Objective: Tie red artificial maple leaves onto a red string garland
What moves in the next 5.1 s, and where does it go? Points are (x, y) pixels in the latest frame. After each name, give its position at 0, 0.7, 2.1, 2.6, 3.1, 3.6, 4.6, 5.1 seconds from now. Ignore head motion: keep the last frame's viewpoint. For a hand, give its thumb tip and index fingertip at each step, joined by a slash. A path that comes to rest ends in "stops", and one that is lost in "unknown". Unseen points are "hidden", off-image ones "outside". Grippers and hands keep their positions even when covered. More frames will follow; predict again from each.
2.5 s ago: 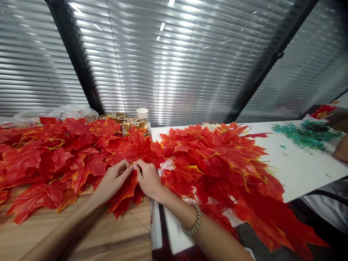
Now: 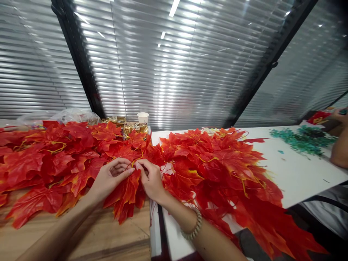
red artificial maple leaf: (129, 186) (158, 167) (164, 151) (160, 153) (133, 164) (128, 165) hidden hidden
red garland string: (134, 167) (138, 168) (108, 145) (88, 144) (124, 142) (123, 156) (104, 166) (103, 166)
left hand: (134, 171)/(131, 165) (131, 169)/(132, 169) (45, 147)/(37, 158) outside (122, 170)/(122, 147) (126, 165)/(130, 170) (94, 147)/(95, 157) unknown
right hand: (138, 165)/(133, 169) (164, 150)/(162, 153) (177, 138)/(175, 126) (173, 131)/(171, 128) (128, 130)/(126, 131) (133, 133)/(128, 133) (140, 192)/(119, 189) (52, 156)/(49, 160)

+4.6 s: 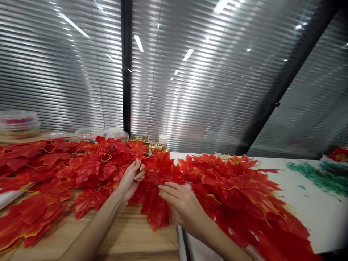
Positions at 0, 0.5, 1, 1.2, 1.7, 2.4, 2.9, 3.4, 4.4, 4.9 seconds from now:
red artificial maple leaf: hidden (103, 151) (101, 151) (108, 143) (144, 135) (143, 158) (154, 160) (154, 162) (154, 164) (157, 163)
red garland string: (147, 174) (145, 174) (143, 174) (142, 174) (142, 172) (153, 170) (158, 172) (159, 172) stops
right hand: (174, 200)/(159, 194) (115, 162)/(111, 164) (112, 153)/(114, 155) (121, 141)/(123, 145) (153, 128)/(154, 130) (158, 170)/(154, 170) (163, 173)/(160, 173) (164, 174)/(160, 175) (163, 174)/(159, 175) (165, 174)/(161, 171)

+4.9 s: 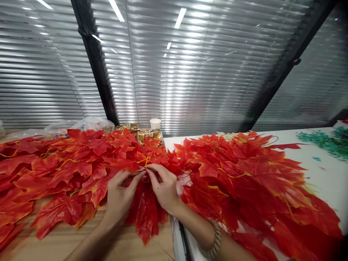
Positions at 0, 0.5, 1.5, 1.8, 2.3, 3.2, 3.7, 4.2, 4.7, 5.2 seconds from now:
red artificial maple leaf: (136, 158) (140, 156) (144, 157) (144, 157) (145, 159) (139, 159) (166, 144) (186, 145) (179, 151) (171, 147)
red garland string: (145, 170) (143, 170) (142, 170) (142, 172) (143, 175) (141, 175) (140, 161) (138, 158) stops
left hand: (144, 173)/(143, 171) (141, 173)/(140, 171) (142, 172)/(141, 172) (142, 173)/(142, 173) (142, 174)/(142, 176) (141, 173)/(139, 173) (120, 157)/(119, 162) (106, 154)/(106, 152) (96, 152)/(98, 150) (110, 155)/(103, 153)
right hand: (151, 170)/(145, 168) (152, 172)/(143, 170) (149, 177)/(141, 176) (148, 179)/(141, 178) (148, 178)/(141, 179) (151, 168)/(147, 166) (166, 158)/(163, 163) (174, 156)/(166, 158) (167, 158)/(161, 155) (159, 160)/(154, 162)

